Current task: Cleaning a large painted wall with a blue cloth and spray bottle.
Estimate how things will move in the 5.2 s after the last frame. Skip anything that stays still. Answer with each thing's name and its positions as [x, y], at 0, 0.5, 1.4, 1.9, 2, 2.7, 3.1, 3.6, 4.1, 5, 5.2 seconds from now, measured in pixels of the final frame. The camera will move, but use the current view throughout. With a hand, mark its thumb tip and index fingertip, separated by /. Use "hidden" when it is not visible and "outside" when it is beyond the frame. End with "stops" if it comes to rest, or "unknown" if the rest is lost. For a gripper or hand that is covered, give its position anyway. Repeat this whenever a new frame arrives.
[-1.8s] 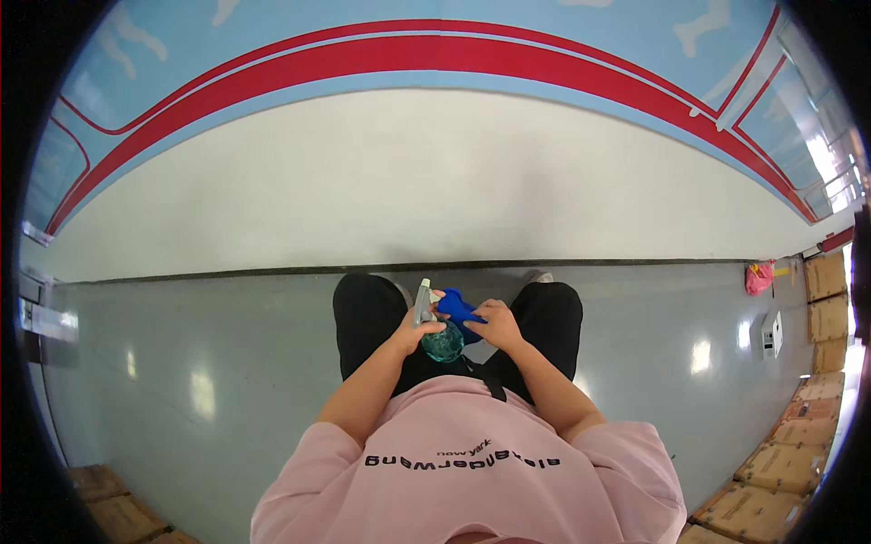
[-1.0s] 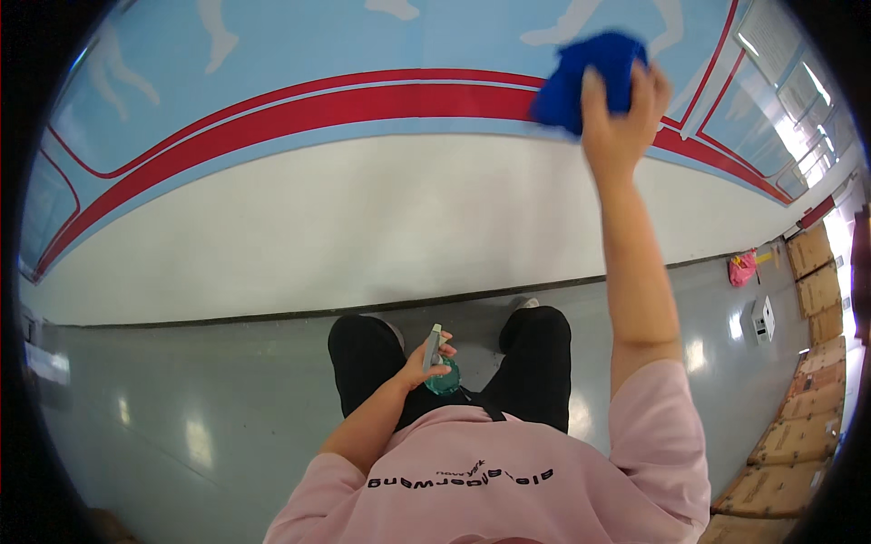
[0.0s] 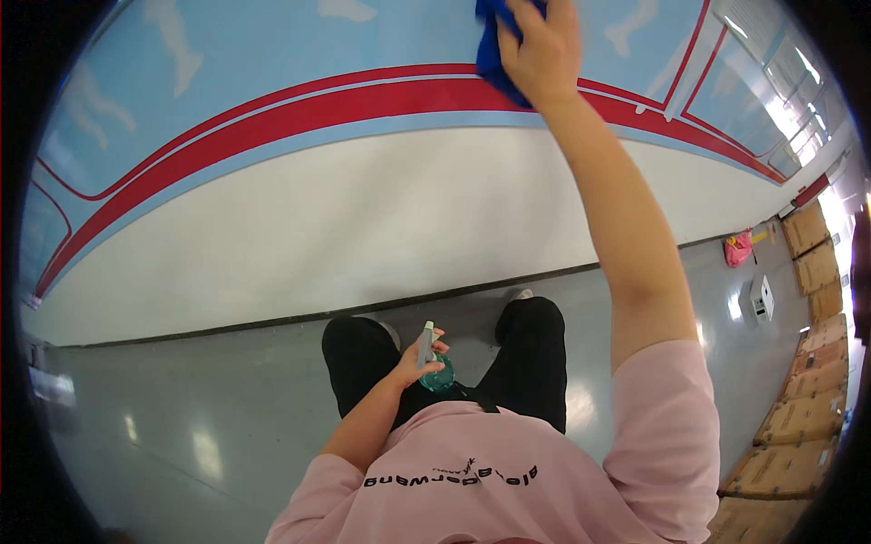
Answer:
blue cleaning cloth: [504, 48] [501, 163] [484, 243] [396, 167] [378, 180] [545, 254] [557, 203] [524, 226] [584, 169] [496, 204] [523, 178]
left hand: [439, 367]/[437, 334] [440, 367]/[438, 331] [446, 369]/[445, 334] [448, 372]/[449, 337] [445, 372]/[446, 337] [444, 375]/[447, 341] [437, 375]/[442, 341] [424, 379]/[428, 345] stops
right hand: [506, 17]/outside [505, 167]/[495, 150] [488, 254]/[483, 250] [401, 178]/[386, 159] [385, 195]/[370, 183] [550, 246]/[561, 236] [563, 196]/[584, 195] [538, 222]/[551, 218] [580, 164]/[596, 162] [490, 209]/[501, 194] [536, 177]/[551, 165]

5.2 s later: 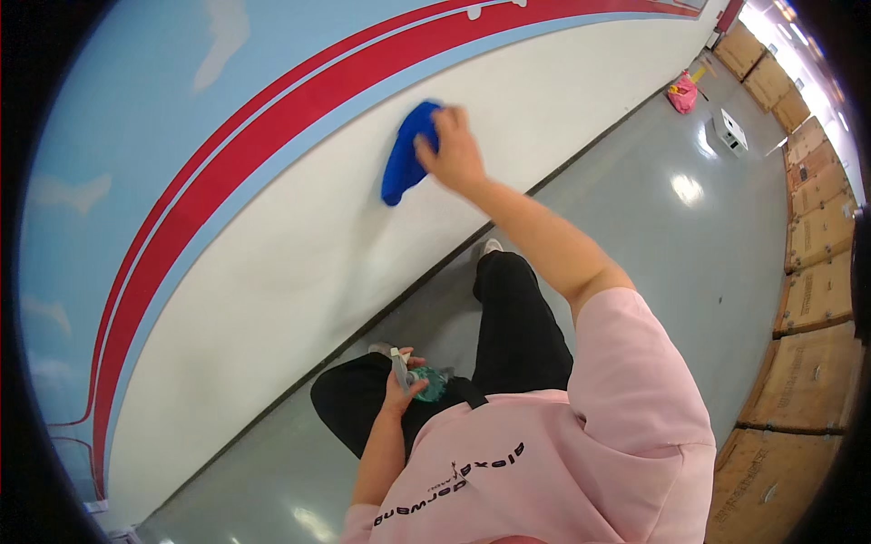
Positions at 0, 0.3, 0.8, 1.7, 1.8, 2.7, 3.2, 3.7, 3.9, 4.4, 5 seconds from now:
blue cleaning cloth: [410, 150] [487, 188] [450, 101] [312, 230] [281, 230] [314, 238] [268, 249] [426, 285] [437, 313] [425, 329] [445, 246]
teal spray bottle with gray nozzle: [419, 379] [420, 378] [430, 372] [435, 365] [436, 365] [437, 363] [437, 365] [436, 369] stops
left hand: [425, 383]/[409, 350] [427, 381]/[411, 349] [438, 377]/[425, 343] [443, 370]/[430, 336] [443, 370]/[430, 336] [446, 370]/[432, 335] [445, 372]/[432, 336] [445, 375]/[429, 340] [441, 374]/[428, 341] stops
right hand: [423, 140]/[433, 118] [485, 170]/[495, 154] [436, 103]/[449, 82] [316, 257]/[298, 252] [297, 251]/[280, 245] [323, 260]/[310, 250] [279, 254]/[260, 247] [429, 281]/[418, 275] [445, 298]/[432, 292] [428, 335]/[414, 314] [448, 235]/[456, 213]

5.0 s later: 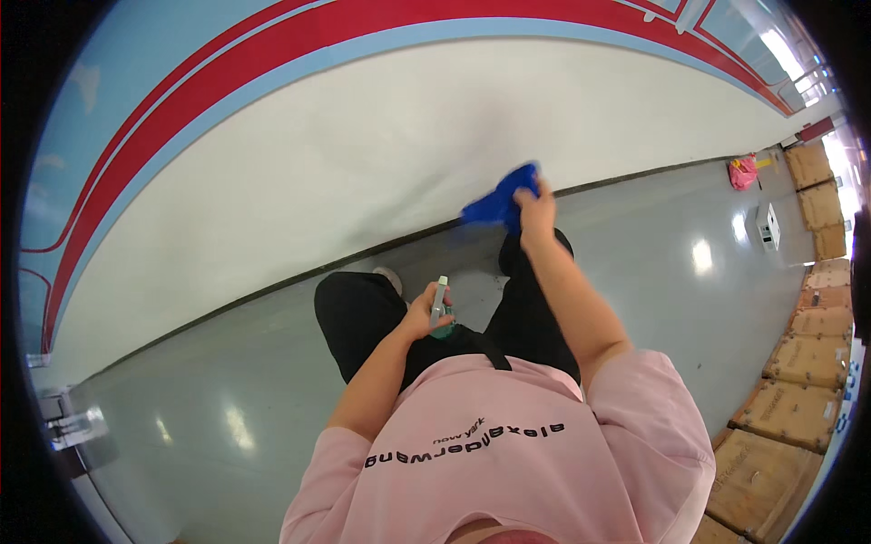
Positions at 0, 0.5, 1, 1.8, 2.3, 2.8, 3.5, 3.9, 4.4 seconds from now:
blue cleaning cloth: [504, 200] [507, 131] [533, 78] [511, 126] [508, 118] [496, 142] [529, 149] [531, 106] [522, 107]
right hand: [512, 191]/[525, 174] [482, 143]/[485, 112] [509, 85]/[526, 56] [490, 143]/[491, 115] [492, 125]/[506, 98] [493, 147]/[509, 123] [536, 145]/[556, 132] [502, 122]/[497, 94] [544, 106]/[552, 80]

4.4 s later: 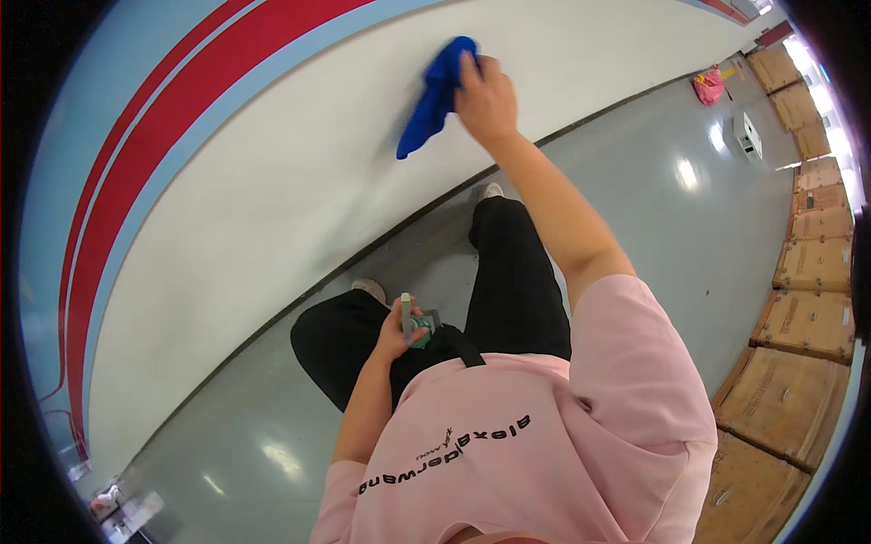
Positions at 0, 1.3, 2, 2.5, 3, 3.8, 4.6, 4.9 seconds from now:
blue cleaning cloth: [435, 95] [472, 136] [315, 159] [447, 267] [423, 277] [445, 266] [403, 273] [405, 284]
teal spray bottle with gray nozzle: [414, 325] [428, 320] [422, 321] [417, 317] [430, 329] [418, 318] [368, 318] [450, 318]
left hand: [423, 333]/[411, 299] [435, 329]/[427, 295] [431, 330]/[419, 293] [424, 320]/[406, 291] [439, 340]/[426, 306] [426, 315]/[393, 281] [374, 311]/[338, 281] [449, 347]/[401, 309]
right hand: [460, 85]/[459, 55] [485, 112]/[496, 103] [300, 200]/[270, 189] [455, 258]/[444, 245] [413, 262]/[405, 255] [445, 268]/[448, 258] [404, 285]/[406, 278] [433, 275]/[413, 288]

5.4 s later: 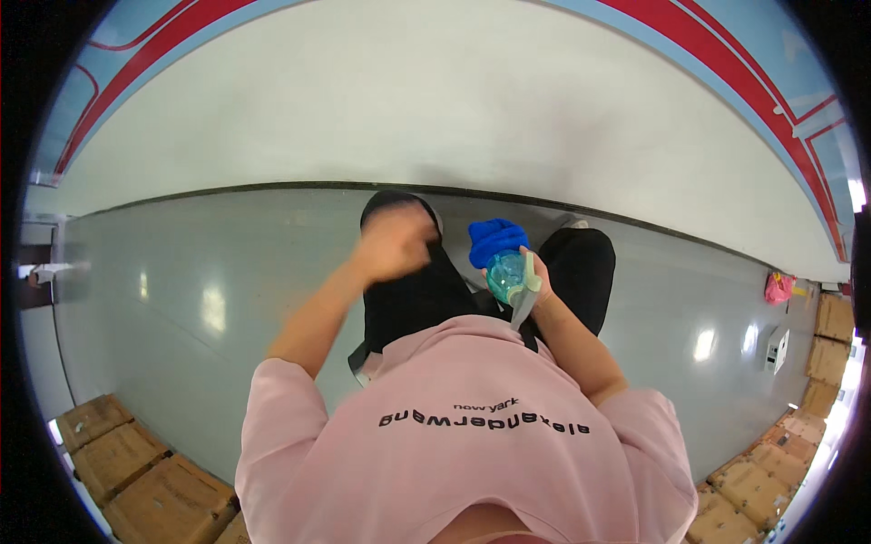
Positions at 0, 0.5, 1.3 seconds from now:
blue cleaning cloth: [495, 239] [471, 224] [517, 100]
teal spray bottle with gray nozzle: [513, 282] [480, 277] [451, 237]
left hand: [401, 211]/[391, 188] [491, 305]/[473, 236] [469, 252]/[454, 236]
right hand: [520, 243]/[491, 247] [491, 239]/[462, 241] [465, 103]/[466, 91]

